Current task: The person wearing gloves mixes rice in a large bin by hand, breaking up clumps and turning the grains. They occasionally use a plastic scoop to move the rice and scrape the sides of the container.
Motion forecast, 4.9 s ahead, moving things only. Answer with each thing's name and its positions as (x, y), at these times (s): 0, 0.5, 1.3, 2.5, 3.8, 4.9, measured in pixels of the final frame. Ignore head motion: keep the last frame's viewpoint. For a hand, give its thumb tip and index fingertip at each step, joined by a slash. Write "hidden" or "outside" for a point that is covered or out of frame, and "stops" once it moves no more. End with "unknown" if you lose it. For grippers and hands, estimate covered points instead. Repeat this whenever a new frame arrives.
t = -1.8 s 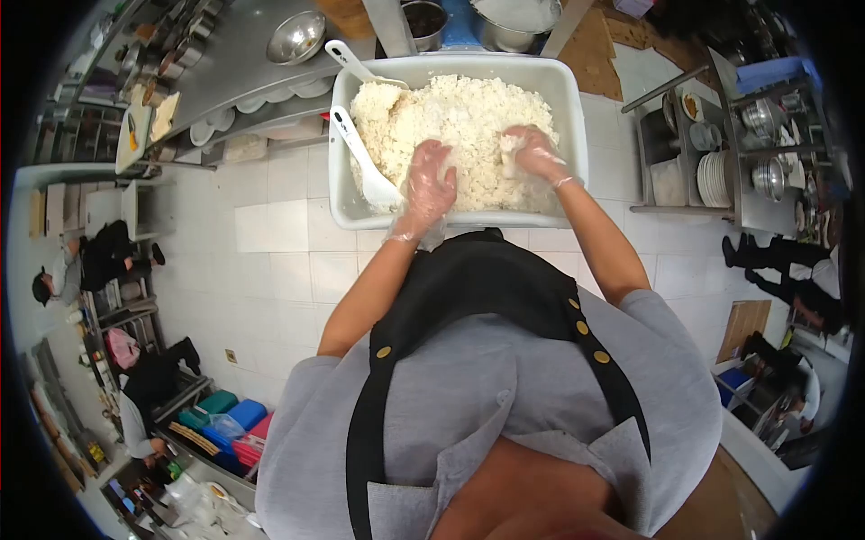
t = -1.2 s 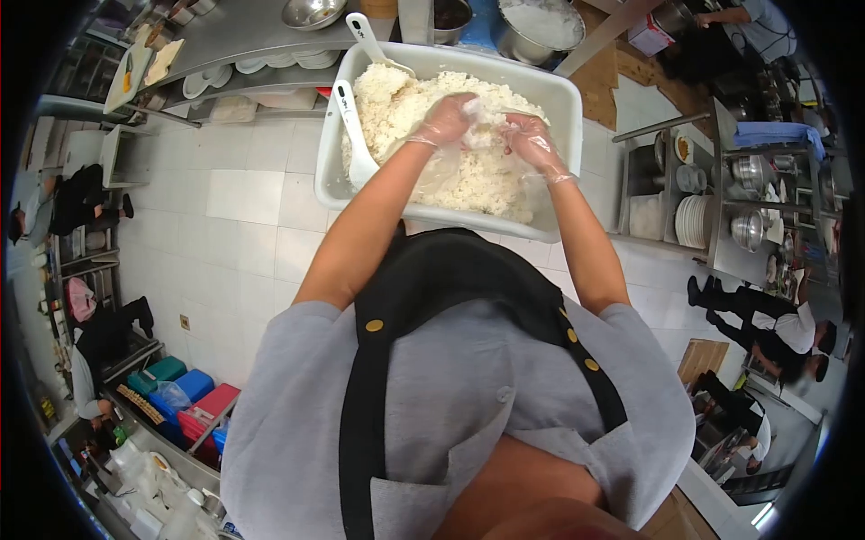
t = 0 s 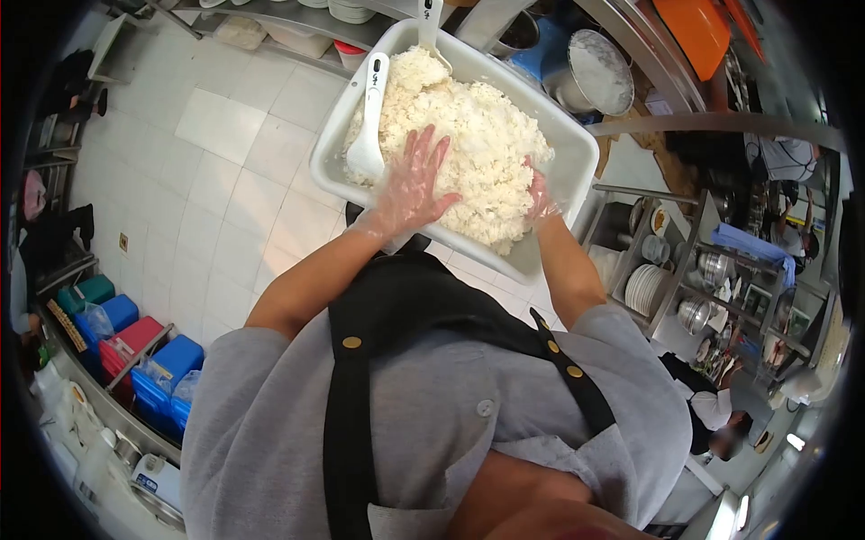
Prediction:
cooked white rice: (466, 151) (473, 162) (480, 177) (443, 154) (462, 164) (452, 156)
left hand: (459, 198)/(447, 137) (509, 180)/(508, 124) (510, 131)/(497, 108) (378, 159)/(370, 126) (457, 142)/(456, 127) (443, 183)/(447, 167)
right hand: (524, 158)/(496, 159) (516, 158)/(515, 142) (532, 157)/(531, 139) (474, 149)/(480, 124) (499, 155)/(499, 126) (484, 184)/(474, 155)

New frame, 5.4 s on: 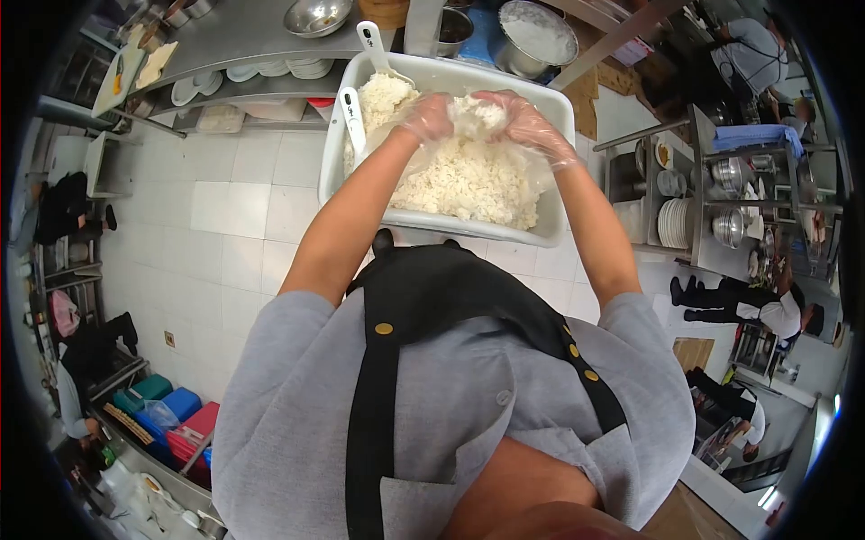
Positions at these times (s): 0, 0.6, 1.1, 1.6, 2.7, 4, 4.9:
cooked white rice: (462, 162) (461, 155) (457, 149) (445, 143) (461, 152) (447, 146) (470, 147)
left hand: (455, 136)/(452, 105) (455, 141)/(452, 123) (437, 189)/(416, 152) (437, 203)/(420, 155) (463, 142)/(453, 132) (453, 204)/(424, 163) (521, 142)/(524, 118)
right hand: (488, 136)/(482, 100) (497, 142)/(496, 112) (525, 175)/(523, 184) (502, 169)/(481, 178) (484, 146)/(498, 119) (502, 112)/(491, 124) (518, 127)/(516, 121)

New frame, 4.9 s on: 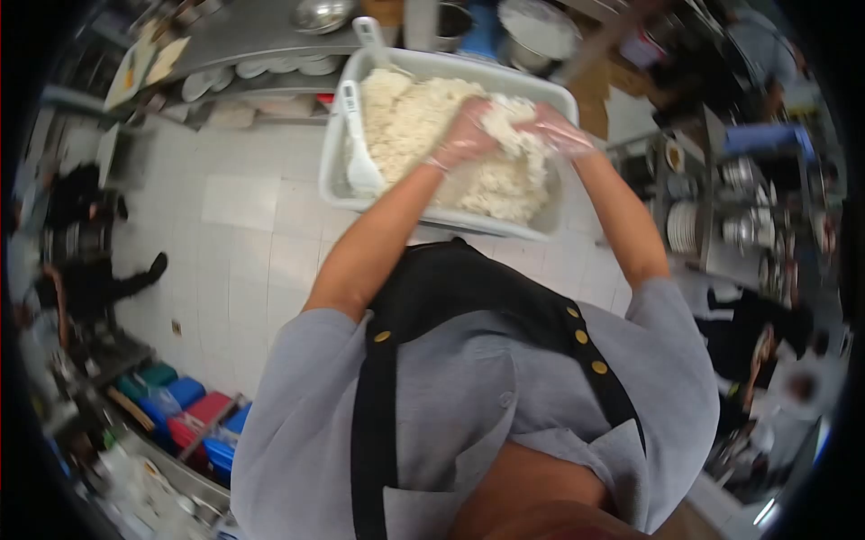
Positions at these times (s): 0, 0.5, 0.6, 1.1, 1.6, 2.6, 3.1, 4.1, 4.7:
cooked white rice: (462, 142) (458, 156) (457, 153) (444, 138) (454, 146) (456, 148) (450, 148) stops
left hand: (512, 135)/(515, 111) (449, 104)/(453, 82) (438, 106)/(440, 83) (422, 162)/(424, 137) (473, 107)/(479, 95) (446, 161)/(439, 119) (401, 174)/(392, 143) (351, 169)/(331, 148) (356, 170)/(336, 146)
right hand: (510, 121)/(511, 116) (480, 103)/(487, 83) (467, 113)/(475, 90) (444, 160)/(448, 147) (506, 151)/(506, 137) (492, 130)/(492, 122) (441, 138)/(444, 110) (402, 170)/(419, 157) (399, 166)/(405, 164)

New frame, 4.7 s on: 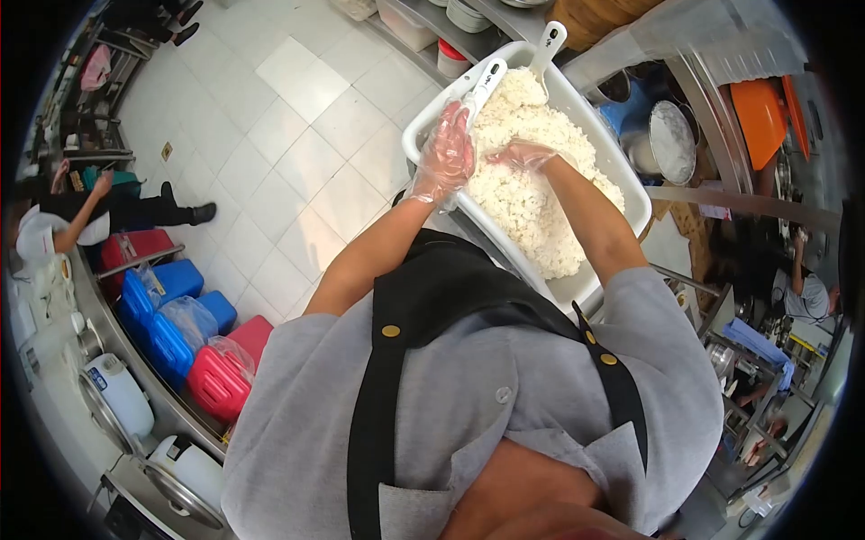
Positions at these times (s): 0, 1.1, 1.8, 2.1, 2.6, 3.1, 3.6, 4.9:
cooked white rice: (534, 182) (541, 176) (542, 179) (556, 198) (563, 183) (559, 185) (549, 181) (557, 195)
left hand: (464, 142)/(467, 110) (498, 186)/(509, 166) (502, 170)/(496, 136) (570, 183)/(577, 167) (583, 202)/(579, 185) (573, 212)/(578, 197) (535, 197)/(564, 185) (599, 184)/(600, 173)
right hand: (488, 161)/(491, 161) (558, 166)/(575, 156) (535, 180)/(530, 154) (582, 185)/(599, 168) (556, 216)/(581, 190) (578, 201)/(589, 183) (574, 230)/(587, 214) (589, 186)/(598, 181)

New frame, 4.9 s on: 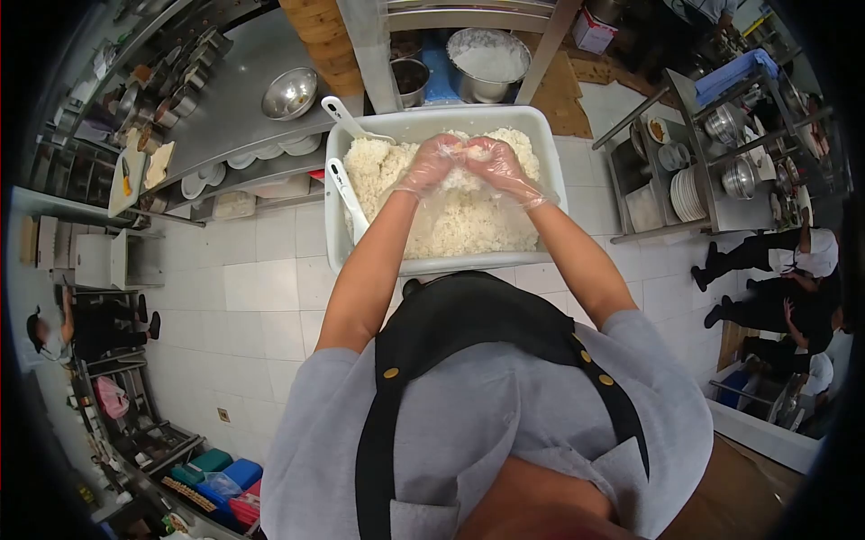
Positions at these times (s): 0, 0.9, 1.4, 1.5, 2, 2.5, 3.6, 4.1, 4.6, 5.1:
left hand: (468, 154)/(461, 145) (454, 199)/(447, 182) (426, 218)/(411, 212) (411, 236)/(409, 227) (429, 211)/(428, 209) (453, 149)/(435, 125) (460, 174)/(463, 175) (435, 158)/(430, 139) (450, 140)/(444, 132) (433, 175)/(429, 146)
right hand: (462, 165)/(466, 152) (456, 194)/(460, 177) (435, 177)/(451, 162) (412, 174)/(423, 160) (476, 196)/(477, 190) (480, 199)/(484, 189) (470, 193)/(478, 181) (470, 154)/(469, 141) (480, 164)/(482, 132) (467, 163)/(472, 156)

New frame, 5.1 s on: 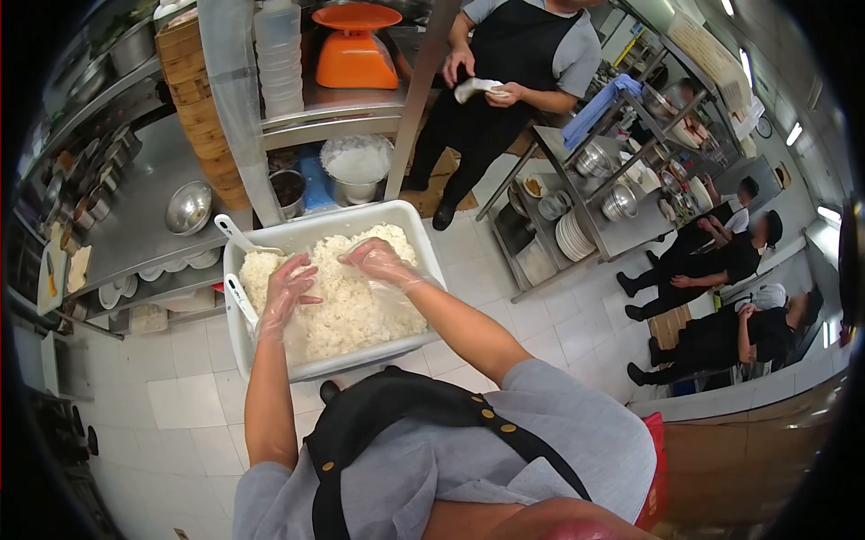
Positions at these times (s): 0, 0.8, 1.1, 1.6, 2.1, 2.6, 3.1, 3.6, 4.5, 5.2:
cooked white rice: (341, 294) (331, 291) (325, 292) (336, 283) (333, 286) (322, 305) (334, 286) (328, 285) (331, 298) (333, 295)
left hand: (313, 282)/(307, 255) (291, 333)/(278, 317) (288, 333)/(272, 317) (291, 339)/(276, 325) (285, 337)/(269, 325) (275, 342)/(261, 330) (277, 341)/(262, 327) (279, 341)/(262, 326) (323, 277)/(314, 264) (324, 258)/(312, 266)
right hand: (343, 266)/(348, 258) (347, 298)/(341, 278) (321, 283)/(327, 263) (313, 349)/(316, 328) (329, 349)/(332, 342) (323, 292)/(302, 274) (300, 347)/(303, 341) (295, 347)/(296, 343) (340, 286)/(338, 261) (345, 284)/(353, 266)

